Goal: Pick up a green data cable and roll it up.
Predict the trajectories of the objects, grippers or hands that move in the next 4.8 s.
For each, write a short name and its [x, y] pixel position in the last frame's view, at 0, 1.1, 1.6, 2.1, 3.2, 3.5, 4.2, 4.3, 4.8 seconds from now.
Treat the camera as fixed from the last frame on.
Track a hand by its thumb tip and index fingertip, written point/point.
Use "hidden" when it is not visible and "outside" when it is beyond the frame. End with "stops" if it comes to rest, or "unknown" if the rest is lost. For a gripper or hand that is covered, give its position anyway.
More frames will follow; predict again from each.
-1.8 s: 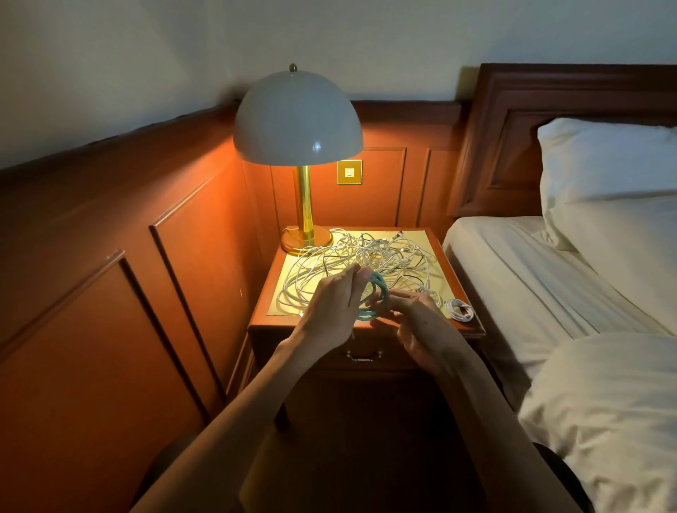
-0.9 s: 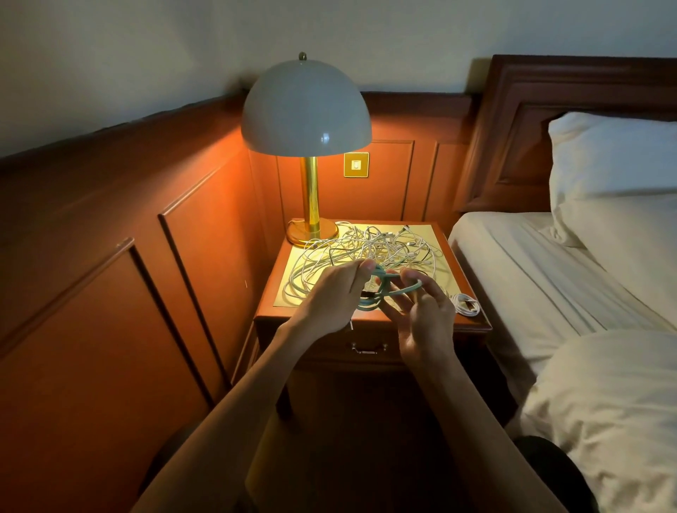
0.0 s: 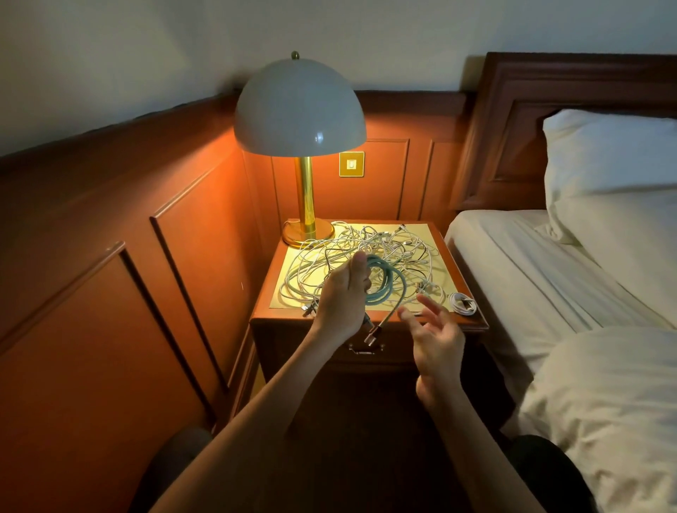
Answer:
green data cable: [379, 281] [385, 287] [379, 289] [385, 299] [373, 292] [377, 296] [362, 292] [362, 295] [371, 297]
left hand: [361, 253]/[382, 268] [372, 266]/[379, 272] [371, 264]/[379, 272] [383, 277]/[376, 285] [372, 262]/[366, 294] [366, 268]/[375, 285] [349, 265]/[349, 289] [353, 269]/[352, 298] [361, 282]/[362, 301]
right hand: [402, 307]/[419, 296] [377, 302]/[383, 297] [380, 284]/[372, 285] [374, 313]/[389, 309] [396, 318]/[385, 317] [394, 309]/[395, 300] [380, 301]/[379, 288] [378, 304]/[377, 294] [365, 307]/[360, 304]

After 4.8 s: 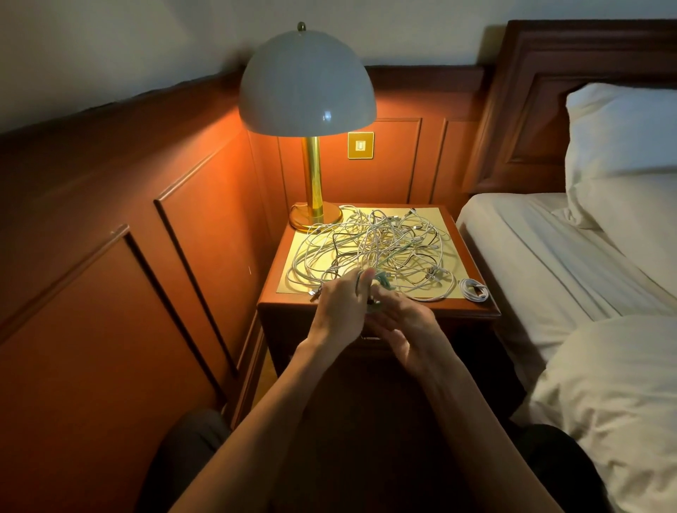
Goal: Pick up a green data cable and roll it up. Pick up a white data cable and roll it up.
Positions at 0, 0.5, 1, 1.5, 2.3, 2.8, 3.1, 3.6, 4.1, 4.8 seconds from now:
green data cable: [380, 282] [377, 294] [366, 303] [364, 296] [393, 282] [464, 261] [477, 236] [468, 259] [463, 257] [461, 250]
white data cable: hidden hidden hidden hidden hidden hidden hidden hidden [395, 254] [387, 185]
left hand: [369, 268]/[370, 286] [366, 277]/[363, 289] [362, 278]/[366, 293] [373, 259]/[367, 283] [394, 251]/[390, 269] [454, 234]/[448, 260] [446, 221]/[454, 246] [420, 280]/[419, 285] [398, 258]/[395, 263] [383, 178]/[378, 177]
right hand: [374, 293]/[368, 290] [368, 307]/[361, 313] [365, 312]/[370, 327] [365, 300]/[352, 333] [392, 294]/[383, 315] [473, 269]/[468, 261] [482, 249]/[479, 244] [468, 266]/[476, 270] [456, 269]/[465, 261] [382, 212]/[388, 196]

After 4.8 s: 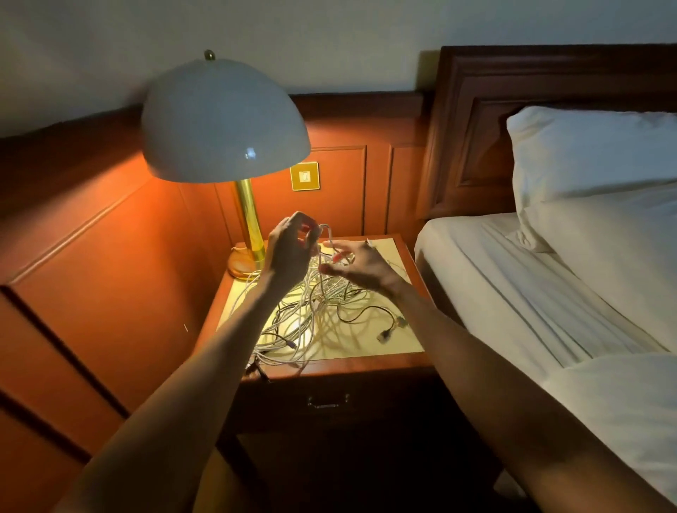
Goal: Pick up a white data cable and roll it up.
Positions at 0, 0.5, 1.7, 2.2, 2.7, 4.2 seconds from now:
white data cable: [322, 235] [323, 214] [324, 223] [308, 206] [292, 167] [216, 62]
tangled pile of cables: [307, 301] [295, 295] [299, 296] [286, 299] [285, 289] [263, 306]
left hand: [316, 227]/[311, 225] [332, 285]/[316, 265] [303, 225]/[311, 226] [284, 209]/[288, 217] [279, 179]/[284, 193] [199, 24]/[222, 55]
right hand: [318, 267]/[328, 243] [312, 228]/[314, 230] [316, 274]/[325, 246] [301, 262]/[307, 251] [301, 244]/[306, 242] [269, 255]/[281, 246]

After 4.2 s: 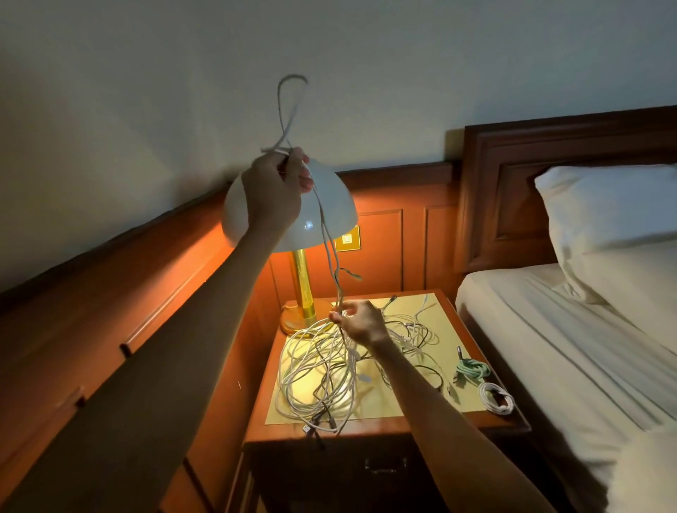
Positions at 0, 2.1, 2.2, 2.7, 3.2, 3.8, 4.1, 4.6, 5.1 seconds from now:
white data cable: [301, 169] [277, 302] [291, 325] [343, 377] [350, 415] [419, 336] [458, 474] [464, 407] [410, 465]
tangled pile of cables: [336, 362] [345, 423] stops
left hand: [293, 147]/[305, 163] [271, 317]/[275, 334] [287, 314]/[294, 334] [332, 381]/[333, 412] [351, 386]/[339, 421] [348, 411]/[337, 445] [340, 407]/[333, 440] [339, 426]/[327, 461] [374, 440]/[382, 477]
right hand: [329, 313]/[337, 305] [360, 371]/[348, 352] [362, 374]/[357, 364] [390, 372]/[382, 370] [368, 396]/[362, 383] [458, 317]/[447, 319] [425, 421]/[418, 342] [443, 377]/[438, 384] [396, 436]/[398, 433]

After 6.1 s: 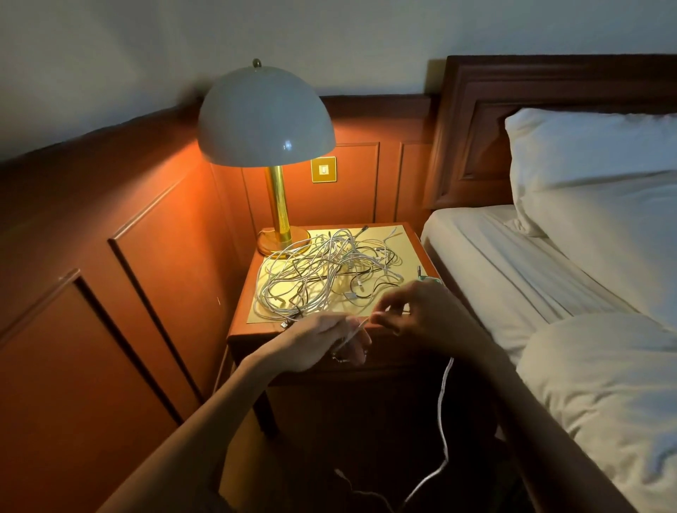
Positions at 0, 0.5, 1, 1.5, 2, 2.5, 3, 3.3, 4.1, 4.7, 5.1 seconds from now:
white data cable: [365, 323] [343, 339] [340, 316] [363, 342] [353, 349] [335, 301] [338, 302] [354, 346] [344, 320] [353, 338] [350, 351]
left hand: [354, 319]/[365, 337] [341, 296]/[351, 297] [327, 290]/[346, 290] [361, 332]/[369, 363] [353, 319]/[359, 324] [325, 276]/[336, 277] [325, 277]/[349, 280] [355, 323]/[355, 331] [340, 282]/[351, 313] [355, 308]/[356, 316] [352, 323]/[350, 338]
right hand: [371, 316]/[368, 312] [344, 349]/[343, 353] [354, 329]/[342, 335] [380, 318]/[383, 320] [358, 351]/[351, 344] [341, 343]/[335, 349] [362, 309]/[353, 324] [350, 350]/[350, 351] [354, 310]/[345, 330] [359, 316]/[359, 331] [374, 326]/[364, 308]

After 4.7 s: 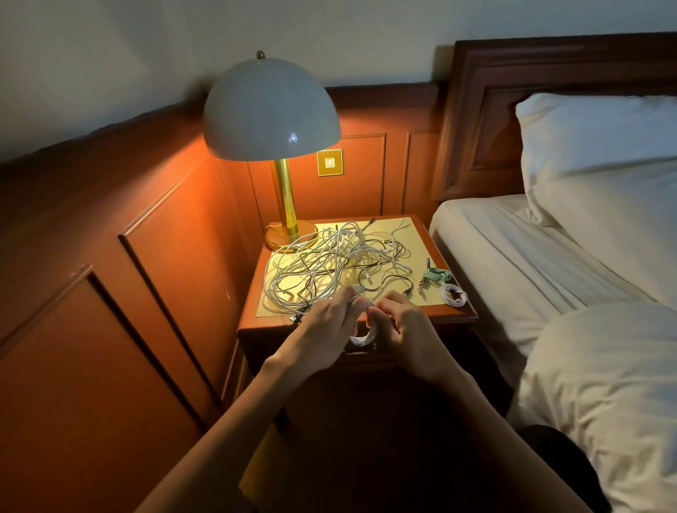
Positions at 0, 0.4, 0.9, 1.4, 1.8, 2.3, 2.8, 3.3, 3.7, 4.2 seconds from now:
white data cable: [362, 330] [359, 343] [364, 328] [368, 330] [356, 333] [356, 319] [356, 321] [366, 326] [361, 325] [357, 303]
left hand: [363, 300]/[365, 308] [361, 315]/[358, 330] [357, 297]/[361, 309] [367, 300]/[365, 311] [353, 294]/[356, 320] [347, 289]/[347, 315] [345, 287]/[345, 316] [363, 291]/[360, 319] [356, 292]/[356, 312] [341, 282]/[356, 298]
right hand: [368, 308]/[367, 323] [383, 318]/[372, 300] [382, 301]/[361, 316] [366, 332]/[362, 325] [365, 314]/[361, 296] [378, 308]/[377, 301] [380, 336]/[373, 320] [376, 317]/[369, 308] [375, 316]/[353, 315] [370, 327]/[364, 329]

